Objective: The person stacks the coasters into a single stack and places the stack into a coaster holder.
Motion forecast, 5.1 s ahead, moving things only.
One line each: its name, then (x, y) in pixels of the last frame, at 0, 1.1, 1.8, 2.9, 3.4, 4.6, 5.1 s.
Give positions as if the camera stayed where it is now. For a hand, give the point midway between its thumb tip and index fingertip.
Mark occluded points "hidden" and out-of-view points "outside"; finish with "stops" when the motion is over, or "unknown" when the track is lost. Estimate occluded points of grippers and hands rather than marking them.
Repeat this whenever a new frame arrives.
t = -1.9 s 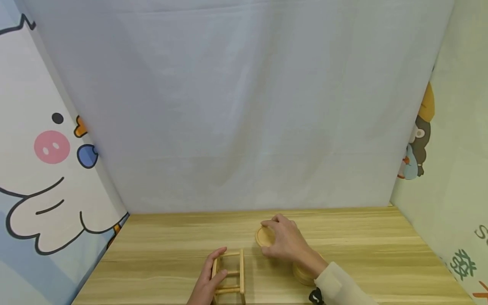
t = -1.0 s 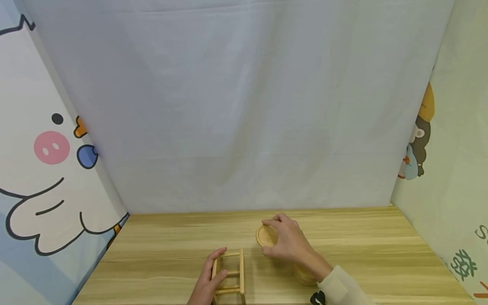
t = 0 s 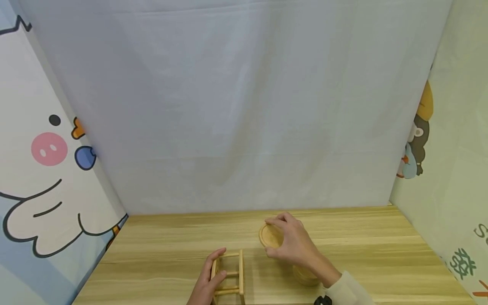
round wooden coaster: (271, 236) (282, 239) (291, 241) (305, 247) (309, 253) (310, 260) (310, 262)
right hand: (262, 229) (272, 232) (278, 234) (292, 240) (296, 245) (297, 254) (296, 253)

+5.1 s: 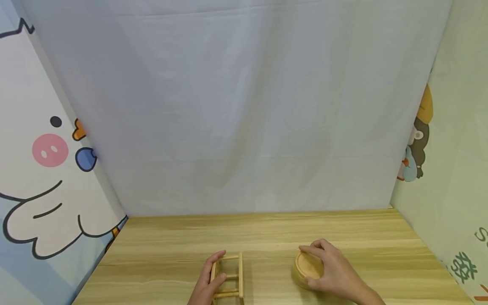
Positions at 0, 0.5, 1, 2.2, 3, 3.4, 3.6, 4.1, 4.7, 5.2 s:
left hand: (224, 255) (224, 255) (223, 253) (241, 243) (293, 256) (299, 252) (295, 246) (289, 239) (292, 244) (293, 244)

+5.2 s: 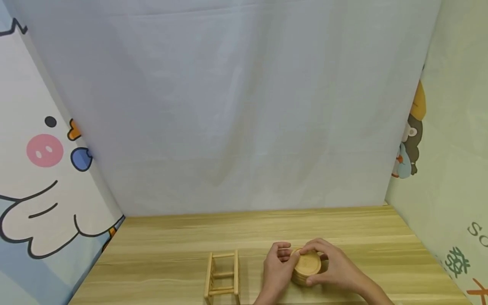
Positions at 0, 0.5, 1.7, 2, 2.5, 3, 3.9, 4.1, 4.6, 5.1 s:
round wooden coaster: (307, 262) (307, 262) (307, 260) (307, 260) (309, 258) (307, 255) (301, 247) stops
stack of round wooden coasters: (306, 270) (306, 270) (307, 269) (307, 268) (309, 265) (308, 263) (306, 253) (305, 251) (308, 247) (311, 250)
right hand: (296, 260) (296, 260) (296, 263) (296, 261) (297, 259) (298, 257) (298, 243) stops

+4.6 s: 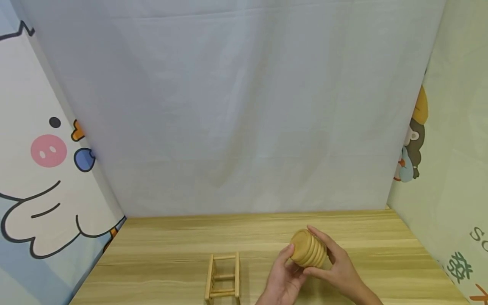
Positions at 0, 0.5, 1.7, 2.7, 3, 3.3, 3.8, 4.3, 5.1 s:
round wooden coaster: (301, 246) (303, 247) (301, 253) (288, 256) (279, 258) (269, 258) (251, 258) (237, 256) (217, 259)
stack of round wooden coasters: (309, 250) (313, 253) (313, 257) (301, 258) (291, 258) (280, 260) (263, 258) (249, 256) (228, 259)
left hand: (289, 237) (292, 238) (291, 243) (279, 245) (271, 247) (261, 247) (246, 243) (231, 240) (212, 239)
right hand: (300, 243) (300, 243) (298, 248) (287, 250) (277, 250) (266, 252) (249, 251) (235, 248) (215, 251)

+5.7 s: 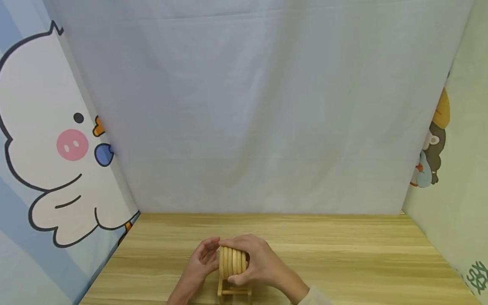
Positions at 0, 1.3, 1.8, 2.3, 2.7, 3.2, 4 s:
round wooden coaster: (222, 262) (221, 265) (221, 267) (223, 269) stops
stack of round wooden coasters: (233, 262) (232, 265) (232, 267) (234, 269) stops

